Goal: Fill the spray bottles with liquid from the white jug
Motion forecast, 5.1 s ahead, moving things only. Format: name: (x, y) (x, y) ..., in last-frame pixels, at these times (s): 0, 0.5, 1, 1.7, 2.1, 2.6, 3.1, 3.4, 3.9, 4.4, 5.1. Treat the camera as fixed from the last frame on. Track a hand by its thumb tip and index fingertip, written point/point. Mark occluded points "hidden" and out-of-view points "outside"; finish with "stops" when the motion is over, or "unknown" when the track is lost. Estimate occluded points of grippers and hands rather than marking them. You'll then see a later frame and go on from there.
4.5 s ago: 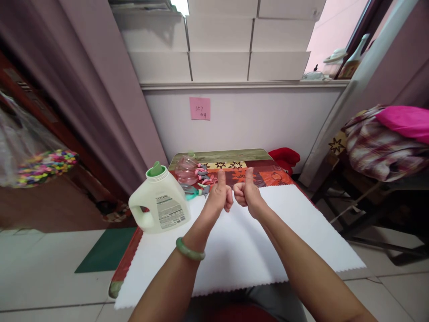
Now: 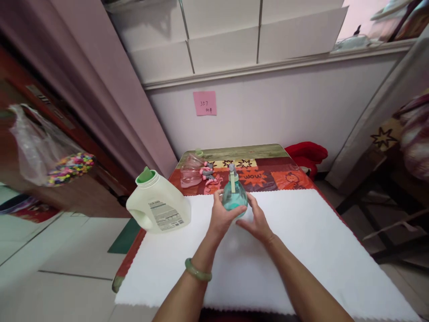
teal translucent spray bottle: (235, 198) (235, 209) (226, 226) (218, 212) (230, 201) (241, 194) (239, 195) stops
gray and pale green spray trigger head: (233, 174) (267, 194) (261, 192) hidden hidden (290, 199) (288, 202) (289, 201) (282, 198) stops
left hand: (246, 208)/(228, 193) (244, 226)/(228, 195) (209, 216)/(227, 208) (224, 226)/(214, 206) (238, 212)/(226, 193) (241, 196)/(237, 189) (247, 211)/(229, 186) (248, 210)/(224, 184) (248, 205)/(227, 183) (248, 204)/(230, 183) (248, 205)/(230, 184)
right hand: (239, 217)/(247, 192) (250, 184)/(247, 190) (241, 180)/(243, 189) unknown

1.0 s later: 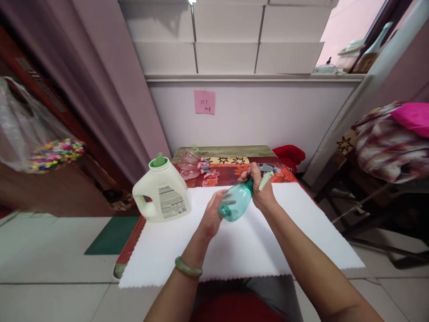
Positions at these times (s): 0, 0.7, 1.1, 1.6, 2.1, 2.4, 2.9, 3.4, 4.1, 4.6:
teal translucent spray bottle: (236, 201) (221, 198) (231, 188) (239, 184) stops
gray and pale green spray trigger head: (265, 173) hidden hidden (278, 190) (277, 191) (277, 191) (272, 188) (272, 188) (271, 189) (272, 193)
left hand: (222, 193)/(232, 191) (229, 207)/(217, 193) (239, 197)/(226, 182) (239, 186)/(234, 180) (243, 199)/(227, 178) (244, 198)/(223, 176) (244, 194)/(226, 175) (245, 193)/(229, 175) (245, 194)/(229, 176) (244, 197)/(228, 179)

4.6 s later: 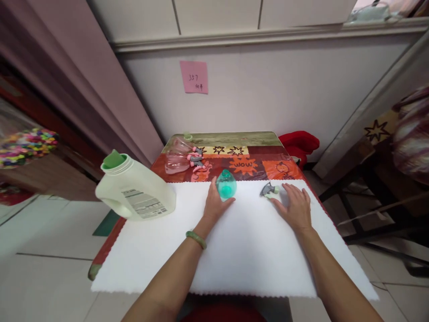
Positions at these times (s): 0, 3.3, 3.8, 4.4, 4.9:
left hand: (234, 199)/(216, 176) (227, 201)/(211, 182) (227, 199)/(212, 179) (226, 198)/(214, 180) (212, 209)/(202, 192)

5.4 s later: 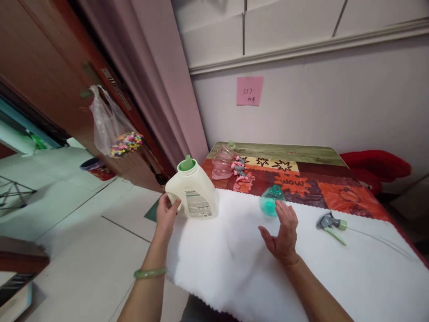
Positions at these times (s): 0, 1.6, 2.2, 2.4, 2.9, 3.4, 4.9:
white jug with green spout: hidden (202, 210) (204, 203) (204, 200) (203, 198) stops
right hand: (260, 223)/(278, 207) (228, 216)/(233, 194) (238, 210)/(238, 197) (239, 209)/(249, 188) (244, 204)/(253, 188) stops

